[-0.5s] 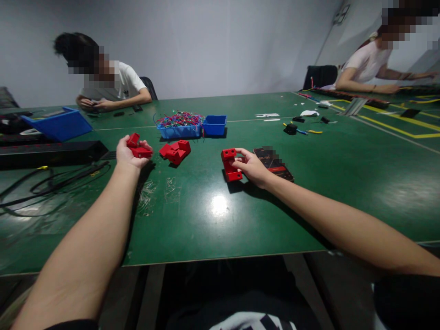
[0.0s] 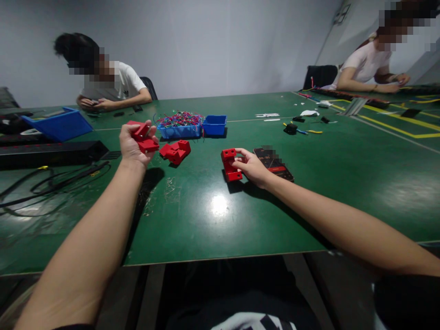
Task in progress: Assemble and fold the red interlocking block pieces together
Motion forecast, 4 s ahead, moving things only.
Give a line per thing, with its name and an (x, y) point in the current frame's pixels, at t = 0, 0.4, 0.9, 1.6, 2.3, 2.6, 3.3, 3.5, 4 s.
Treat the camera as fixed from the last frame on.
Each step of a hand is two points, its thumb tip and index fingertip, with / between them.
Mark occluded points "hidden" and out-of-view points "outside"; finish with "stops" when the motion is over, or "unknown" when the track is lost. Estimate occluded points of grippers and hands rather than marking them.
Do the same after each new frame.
red U-shaped block frame: (231, 165) (231, 165) (231, 167) (229, 169) (229, 175) (227, 171) (227, 169) stops
small red interlocking block: (148, 145) (168, 149) (208, 170) (216, 169) (224, 165) (227, 167) (234, 171) stops
small red interlocking block: (140, 131) (164, 136) (207, 163) (211, 169) hidden hidden hidden (216, 170) (215, 170)
left hand: (139, 125)/(144, 124) (164, 131)/(165, 124) (215, 154)/(209, 151) (222, 151)/(219, 160) (224, 152)/(220, 156) (220, 150)/(219, 159) (227, 165)/(226, 156) (232, 189)/(229, 151) (233, 186)/(225, 151)
right hand: (230, 165)/(229, 153) (231, 165)/(229, 151) (231, 164)/(232, 154) (225, 168)/(226, 160) (224, 173)/(221, 165) (223, 170)/(223, 162) (224, 167)/(227, 161) (224, 166)/(229, 162) (224, 162)/(228, 161)

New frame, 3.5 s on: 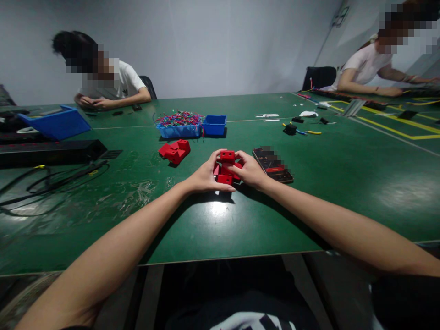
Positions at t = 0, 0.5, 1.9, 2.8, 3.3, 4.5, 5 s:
small red interlocking block: (236, 171) (236, 170) (236, 165) (240, 159) (240, 159) (237, 161) (239, 157)
left hand: (232, 190)/(229, 151) (234, 186)/(226, 151) (229, 182)/(220, 149) stops
right hand: (224, 166)/(229, 162) (224, 162)/(228, 161) (234, 154)/(235, 157) (237, 165)/(239, 154) (240, 166)/(239, 154) (238, 161)/(237, 150) (232, 160)/(238, 152)

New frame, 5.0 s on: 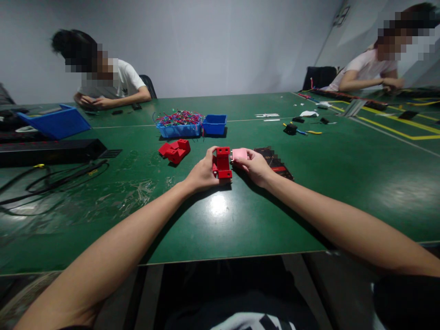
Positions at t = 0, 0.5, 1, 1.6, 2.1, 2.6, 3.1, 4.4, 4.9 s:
right hand: (233, 159)/(238, 151) (235, 165)/(241, 155) (239, 167)/(239, 155) (237, 166)/(240, 155) (238, 162)/(239, 154) (236, 159)/(239, 151) (234, 153)/(238, 152) (231, 158)/(239, 153) (232, 156)/(239, 152)

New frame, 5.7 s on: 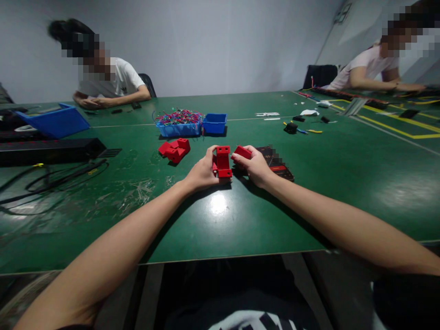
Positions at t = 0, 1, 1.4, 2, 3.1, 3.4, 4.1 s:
right hand: (231, 154)/(240, 153) (231, 154)/(232, 150) (230, 159)/(232, 147) (230, 161)/(236, 147) (230, 159)/(238, 147) (228, 163)/(235, 155) (229, 162)/(238, 150)

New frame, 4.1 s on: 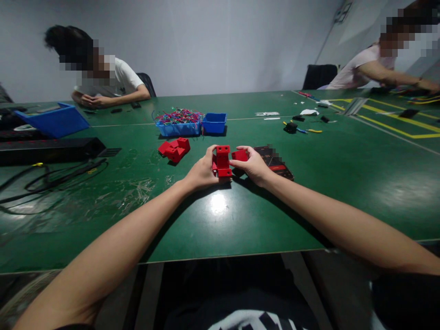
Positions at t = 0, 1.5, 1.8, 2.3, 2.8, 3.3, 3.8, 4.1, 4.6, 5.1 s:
small red interlocking block: (240, 157) (238, 157) (232, 159) (232, 162) stops
right hand: (228, 162)/(238, 149) (238, 145)/(237, 145) (235, 149)/(235, 145) (230, 157)/(235, 151) (231, 158)/(235, 145) (230, 159)/(229, 144) (231, 157)/(228, 146) (227, 160)/(228, 146) stops

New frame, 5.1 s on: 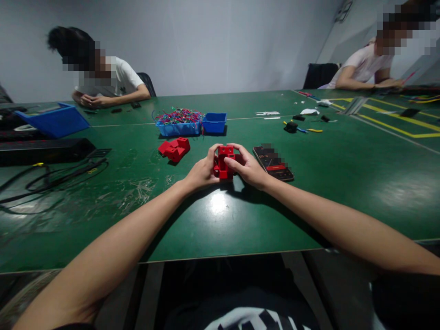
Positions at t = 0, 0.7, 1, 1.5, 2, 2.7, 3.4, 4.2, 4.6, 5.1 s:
small red interlocking block: (217, 168) (216, 167) (210, 166) (209, 166) (213, 162) (215, 156) hidden hidden (233, 161) (234, 162)
left hand: (229, 179)/(223, 146) (229, 181)/(223, 146) (222, 181)/(220, 155) (217, 181)/(216, 159) (219, 172)/(218, 151) (219, 170)/(220, 149) (222, 186)/(223, 145) (228, 179)/(221, 147) (226, 179)/(220, 148) (226, 180)/(223, 147)
right hand: (226, 159)/(226, 146) (222, 174)/(225, 146) (222, 173)/(226, 146) (222, 175)/(226, 146) (221, 177)/(223, 145) (222, 178)/(221, 148) (221, 175)/(224, 146) (226, 166)/(223, 146) (230, 157)/(230, 149) (229, 165)/(232, 156)

